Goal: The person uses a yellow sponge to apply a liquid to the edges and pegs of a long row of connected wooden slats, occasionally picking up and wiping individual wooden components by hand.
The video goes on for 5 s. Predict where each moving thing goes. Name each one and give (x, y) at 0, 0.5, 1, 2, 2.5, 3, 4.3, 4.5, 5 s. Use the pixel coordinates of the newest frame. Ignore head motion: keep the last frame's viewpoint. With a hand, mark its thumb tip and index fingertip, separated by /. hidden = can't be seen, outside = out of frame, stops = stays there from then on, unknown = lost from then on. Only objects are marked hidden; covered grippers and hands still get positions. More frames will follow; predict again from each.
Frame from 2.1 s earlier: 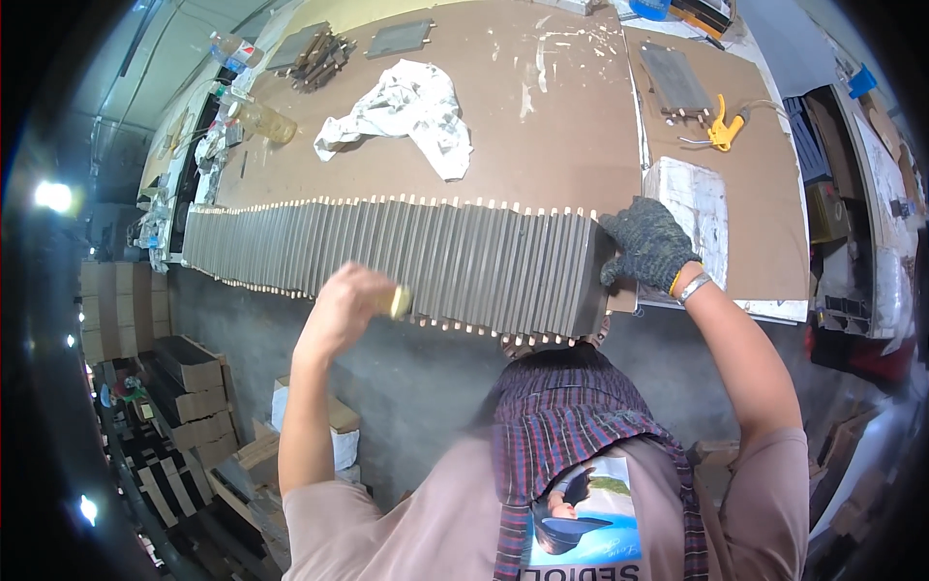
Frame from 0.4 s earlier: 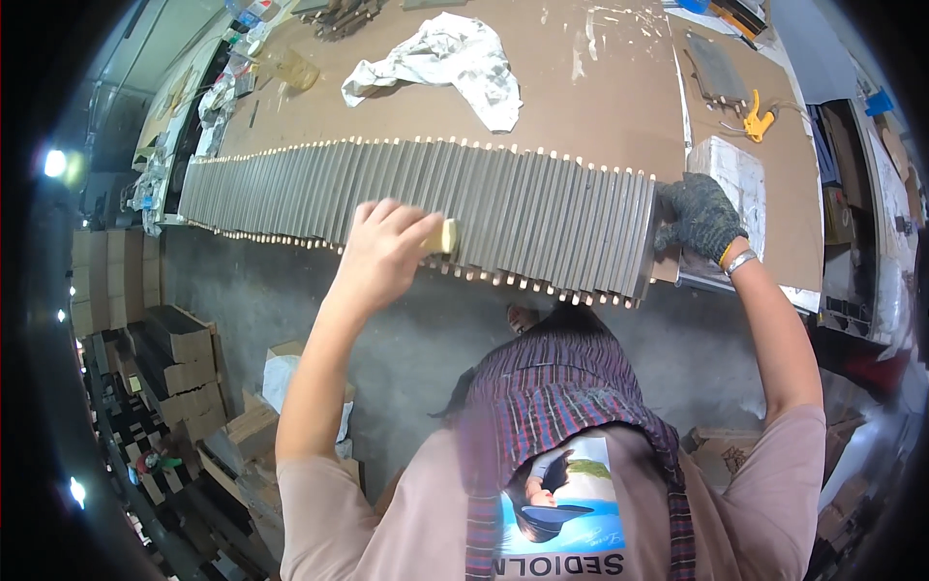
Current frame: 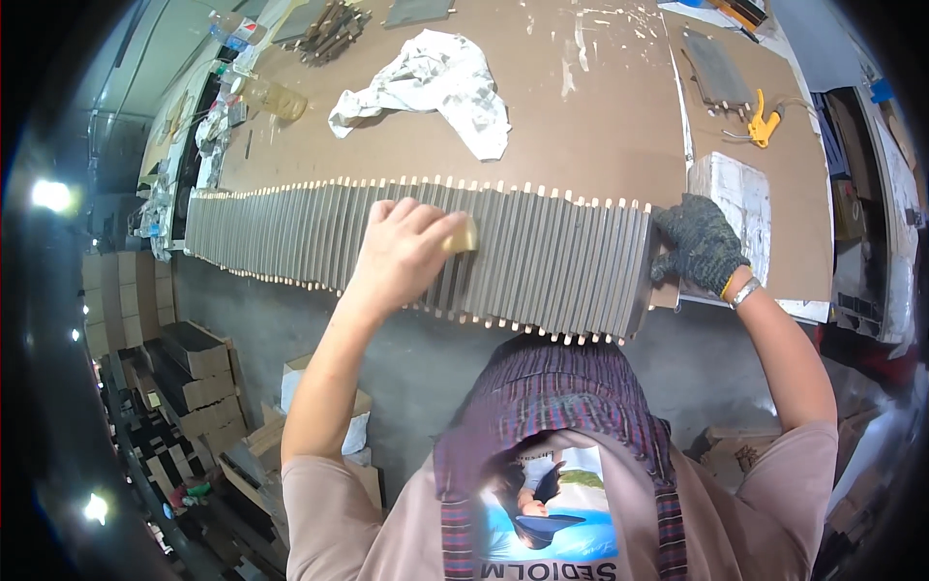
yellow sponge: (462, 235) (408, 183) (359, 192) (410, 208) (359, 177) (397, 255) (489, 273) (381, 233) (454, 242)
left hand: (433, 234)/(446, 209) (402, 203)/(405, 175) (372, 209)/(364, 183) (389, 218)/(392, 187) (357, 195)/(356, 166) (374, 277)/(390, 243) (454, 289)/(473, 257) (380, 252)/(383, 223) (431, 266)/(425, 234)
right hand: (660, 272)/(657, 217) (657, 275)/(654, 220) (657, 274)/(652, 218) (657, 279)/(671, 262) stops

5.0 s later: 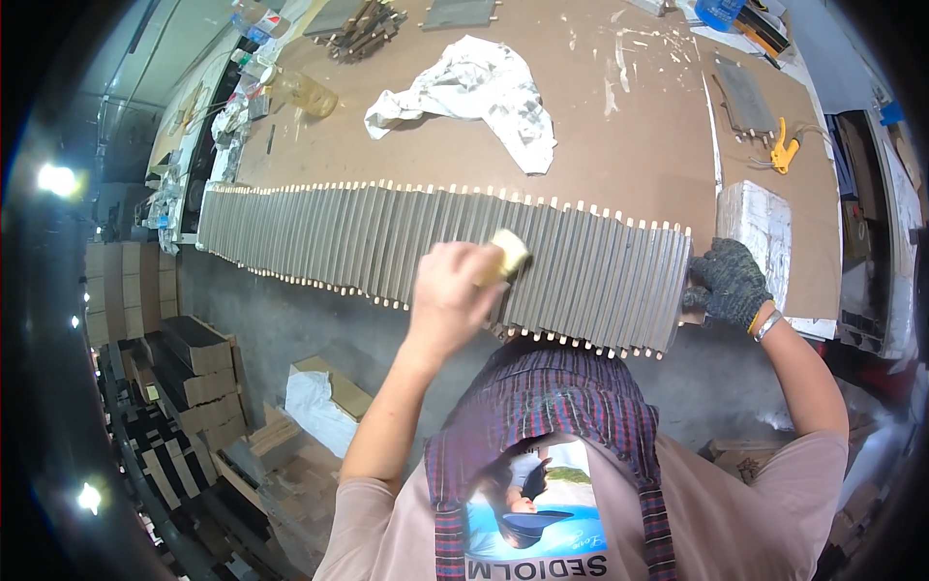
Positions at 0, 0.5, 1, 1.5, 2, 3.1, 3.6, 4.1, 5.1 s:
yellow sponge: (508, 253) (436, 206) (349, 198) (348, 207) (358, 306) (388, 322) (373, 300) (341, 207) (391, 192)
left hand: (482, 275)/(481, 243) (431, 230)/(423, 214) (354, 219)/(345, 201) (346, 224)/(342, 206) (340, 305)/(352, 280) (368, 316)/(381, 294) (352, 312)/(358, 283) (335, 227)/(342, 199) (370, 212)/(376, 190)
right hand: (690, 299)/(702, 283) (690, 299)/(702, 284) (690, 301)/(701, 284) (690, 300)/(703, 283) (690, 293)/(701, 276) (690, 295)/(705, 278) (690, 296)/(699, 271) (715, 312)/(714, 272) (716, 293)/(719, 276)

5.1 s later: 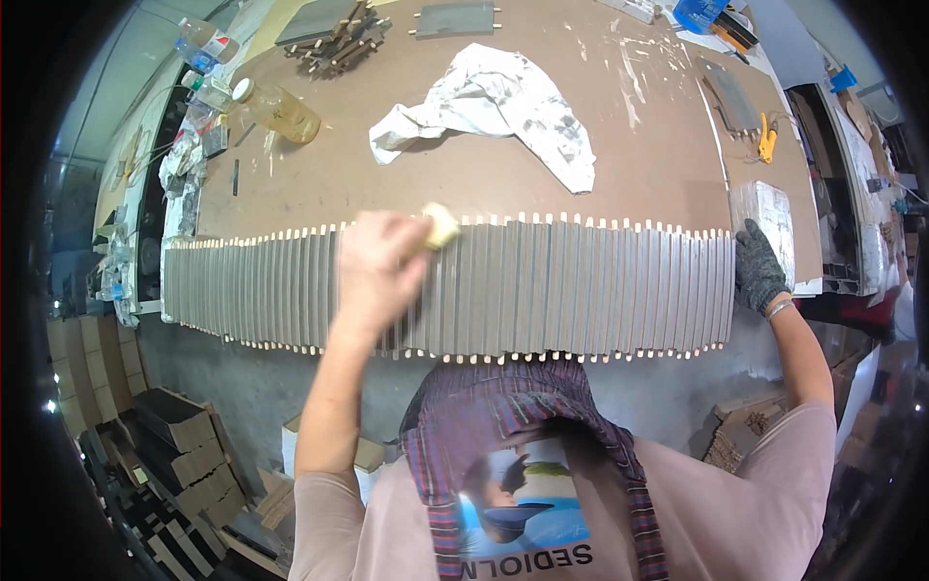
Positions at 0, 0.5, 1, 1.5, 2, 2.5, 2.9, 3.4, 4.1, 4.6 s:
yellow sponge: (438, 227) (331, 233) (290, 258) (370, 228) (419, 218) (381, 307) (436, 324) (361, 346) (508, 339) (472, 277)
left hand: (411, 253)/(421, 226) (339, 250)/(333, 225) (307, 269)/(295, 245) (365, 250)/(355, 222) (404, 245)/(408, 213) (385, 328)/(377, 297) (420, 354)/(421, 325) (354, 361)/(363, 336) (463, 352)/(497, 331) (446, 298)/(477, 275)

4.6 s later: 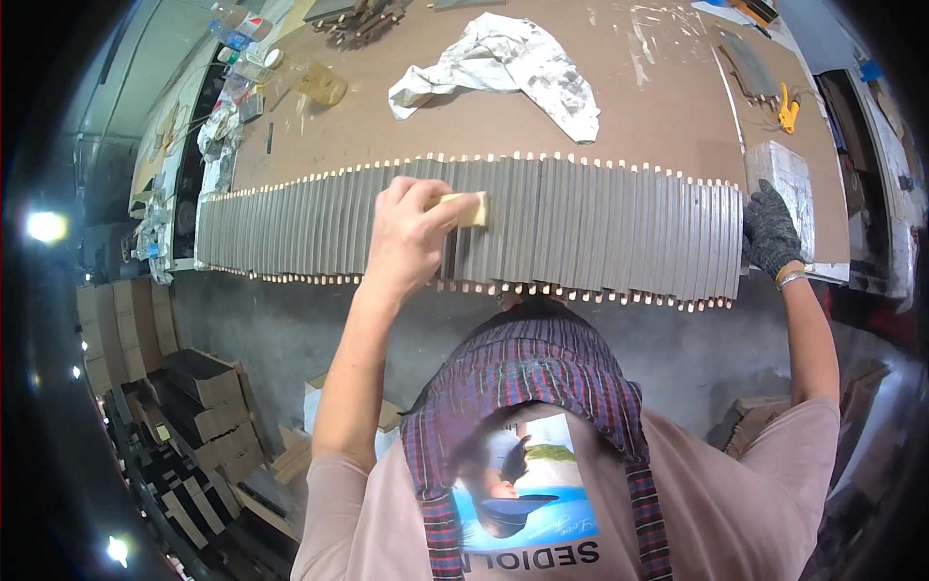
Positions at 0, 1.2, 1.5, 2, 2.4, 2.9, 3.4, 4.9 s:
yellow sponge: (467, 208) (500, 255) (487, 270) (340, 247) (317, 238) (393, 211) (400, 215) (321, 176)
left hand: (443, 227)/(471, 205) (468, 268)/(491, 247) (457, 285)/(476, 262) (346, 267)/(335, 240) (328, 247)/(317, 227) (368, 226)/(372, 200) (380, 223)/(396, 195) (322, 193)/(317, 166)
right hand: (744, 232)/(744, 218) (739, 233)/(744, 219) (741, 231)/(745, 221) (745, 256)/(739, 236) (727, 294)/(738, 264) (726, 288)/(743, 275) stops

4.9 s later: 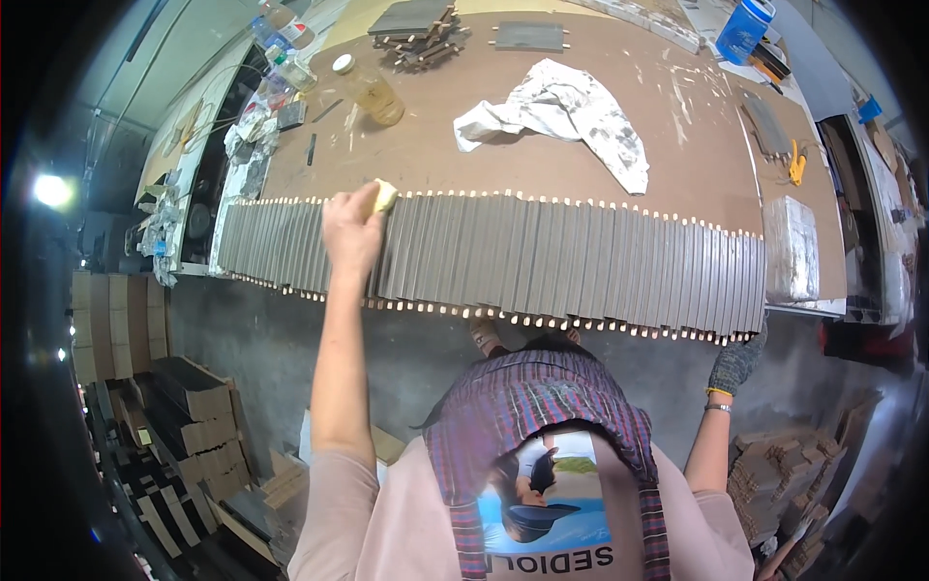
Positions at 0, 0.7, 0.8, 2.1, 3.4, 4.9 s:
yellow sponge: (382, 196) (422, 199) (426, 195) (401, 309) (385, 206) (375, 302)
left hand: (380, 214)/(379, 185) (402, 215)/(415, 183) (405, 216)/(418, 185) (381, 324)/(398, 292) (370, 223)/(368, 196) (357, 311)/(367, 283)

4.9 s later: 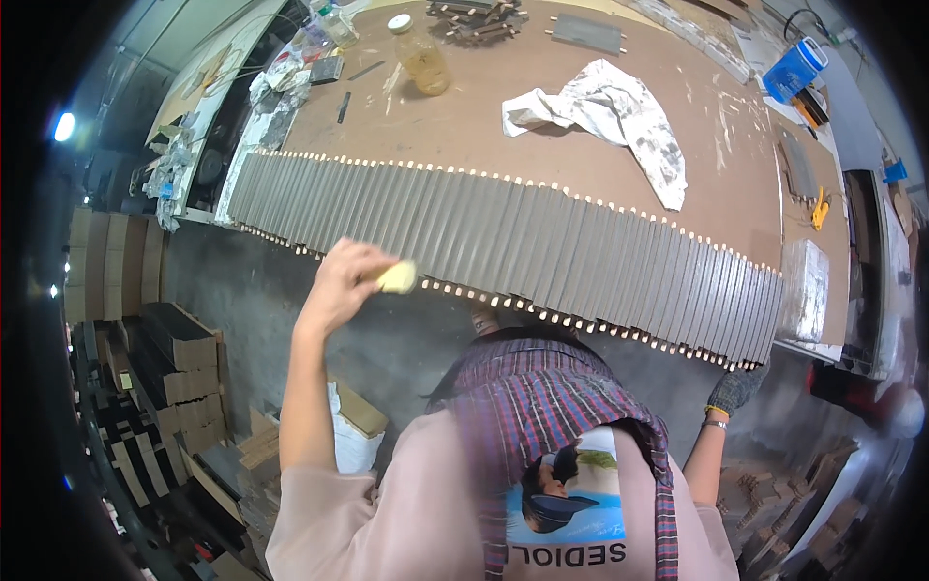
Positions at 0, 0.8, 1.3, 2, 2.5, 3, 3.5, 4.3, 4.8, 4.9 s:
yellow sponge: (396, 276) (392, 224) (352, 201) (362, 165) (411, 188) (338, 172) (404, 179) (421, 191) (420, 219) (396, 250)
left hand: (376, 283)/(391, 255) (374, 245)/(379, 214) (358, 210)/(349, 191) (371, 181)/(362, 162) (398, 201)/(400, 184) (344, 187)/(347, 170) (381, 183)/(387, 162) (395, 194)/(403, 170) (395, 227)/(422, 206) (378, 244)/(406, 224)
right hand: (746, 361)/(766, 354) (749, 359)/(767, 353) (752, 357)/(769, 353) (636, 258)/(651, 237) (542, 266)/(548, 243) (548, 355)/(562, 337) (543, 323)/(541, 320) (535, 321)/(535, 310) (536, 315)/(531, 319) (536, 315)/(532, 322)

